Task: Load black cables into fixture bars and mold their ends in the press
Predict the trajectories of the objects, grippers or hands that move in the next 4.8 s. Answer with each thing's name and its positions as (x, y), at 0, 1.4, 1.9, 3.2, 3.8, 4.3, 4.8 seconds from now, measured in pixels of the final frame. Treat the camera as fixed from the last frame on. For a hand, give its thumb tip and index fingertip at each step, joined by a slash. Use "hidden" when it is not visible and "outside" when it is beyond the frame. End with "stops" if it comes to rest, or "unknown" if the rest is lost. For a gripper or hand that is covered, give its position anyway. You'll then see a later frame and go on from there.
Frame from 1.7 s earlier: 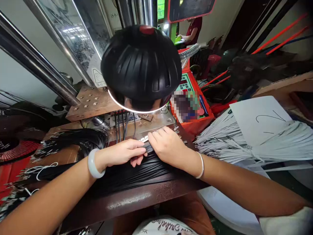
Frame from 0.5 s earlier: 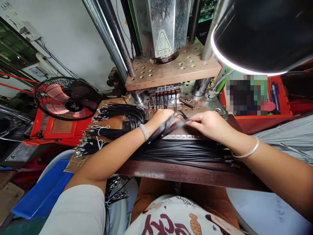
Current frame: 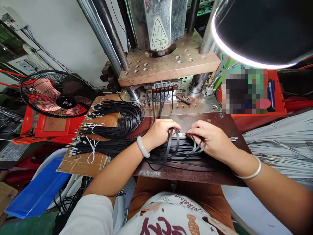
small bunch of black cables: (171, 145) (181, 147) (179, 142) (161, 136) (169, 143) (174, 147) (179, 145)
left hand: (175, 129)/(180, 132) (167, 127)/(173, 129) (173, 129)/(177, 128) (170, 120)/(169, 121) (170, 124)/(171, 126) (164, 122)/(170, 123) (168, 125)/(172, 127)
right hand: (191, 134)/(186, 137) (213, 139)/(213, 138) (205, 128)/(201, 127) (170, 124)/(174, 127) (178, 127)/(177, 129) (177, 132)/(177, 134) (177, 131)/(178, 133)

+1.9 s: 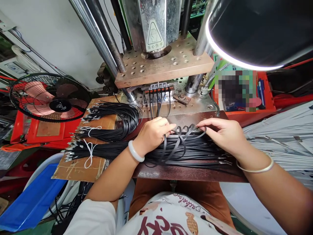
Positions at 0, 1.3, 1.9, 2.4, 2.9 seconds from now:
small bunch of black cables: (177, 142) (160, 137) (167, 143) (173, 147) (178, 145)
left hand: (172, 129)/(175, 128) (168, 121)/(167, 122) (168, 124)/(168, 126) (162, 123)/(168, 124) (166, 125)/(170, 128)
right hand: (202, 127)/(197, 126) (167, 124)/(172, 127) (176, 127)/(175, 129) (175, 132)/(175, 135) (175, 131)/(176, 133)

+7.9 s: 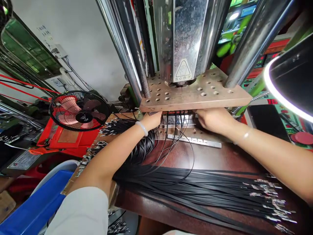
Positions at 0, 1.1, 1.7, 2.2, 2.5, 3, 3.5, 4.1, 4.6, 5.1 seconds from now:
slotted metal fixture bar: (195, 140) (195, 140) (195, 140) (195, 140) (195, 140) (195, 140) (195, 140) (195, 140) (196, 143) (277, 173)
left hand: (161, 114)/(165, 110) (111, 174)/(111, 169) (110, 174)/(111, 169) (103, 174)/(103, 165) unknown
right hand: (197, 116)/(192, 115) (176, 116)/(175, 112) (175, 117)/(173, 114) (185, 119)/(180, 114) unknown

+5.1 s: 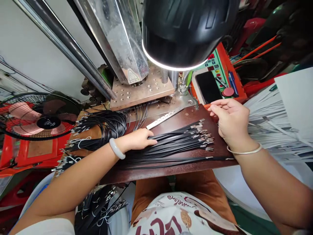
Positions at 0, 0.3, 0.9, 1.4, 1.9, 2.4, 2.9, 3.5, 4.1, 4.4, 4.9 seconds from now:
small bunch of black cables: (166, 134) (176, 127) (175, 123) (180, 120) (157, 132) (142, 122) (151, 126) (165, 141) (171, 148) (169, 147) (165, 146)
left hand: (158, 143)/(151, 144) (172, 136)/(163, 137) (176, 130)/(167, 131) (178, 127)/(170, 129) (168, 124)/(174, 123) (158, 116)/(159, 116) (156, 117)/(158, 117) (157, 130)/(164, 131) (159, 135)/(163, 132) (149, 126)/(153, 126) (154, 131)/(159, 132)
right hand: (209, 107)/(211, 105) (207, 108)/(209, 106) (192, 124)/(193, 127) (205, 112)/(199, 108) (165, 118)/(161, 117) (163, 127)/(160, 122) (167, 121)/(165, 124) (173, 126)/(174, 127) (170, 134)/(167, 138) (173, 128)/(169, 125) (184, 120)/(179, 119)

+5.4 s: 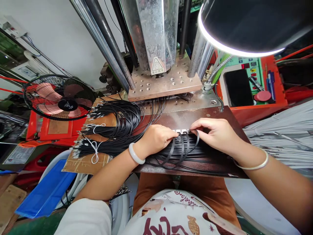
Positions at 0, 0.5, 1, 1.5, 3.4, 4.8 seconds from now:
slotted metal fixture bar: hidden hidden hidden (159, 91) (171, 95) hidden
slotted metal fixture bar: (183, 132) (183, 132) (175, 131) (179, 131) (183, 131) (183, 131)
small bunch of black cables: (156, 110) (156, 110) (156, 110) (156, 110) (170, 115) (183, 92)
left hand: (174, 137)/(178, 136) (163, 126)/(167, 128) (166, 130)/(172, 132) (168, 132)/(172, 134) (156, 95)/(156, 92) (203, 99)/(200, 101)
right hand: (195, 130)/(193, 133) (193, 132)/(190, 135) (191, 132)/(189, 133) (198, 130)/(191, 130) (176, 86)/(179, 89) (185, 81)/(187, 90)

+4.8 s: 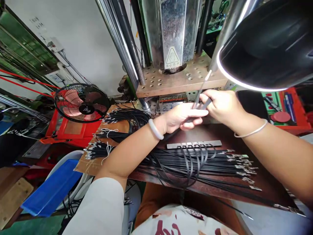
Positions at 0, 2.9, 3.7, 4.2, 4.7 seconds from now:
small bunch of black cables: (196, 108) (170, 119) stops
left hand: (216, 116)/(213, 118) (112, 171)/(113, 160) (110, 158)/(110, 145) (112, 157)/(111, 144) (140, 199)/(144, 190)

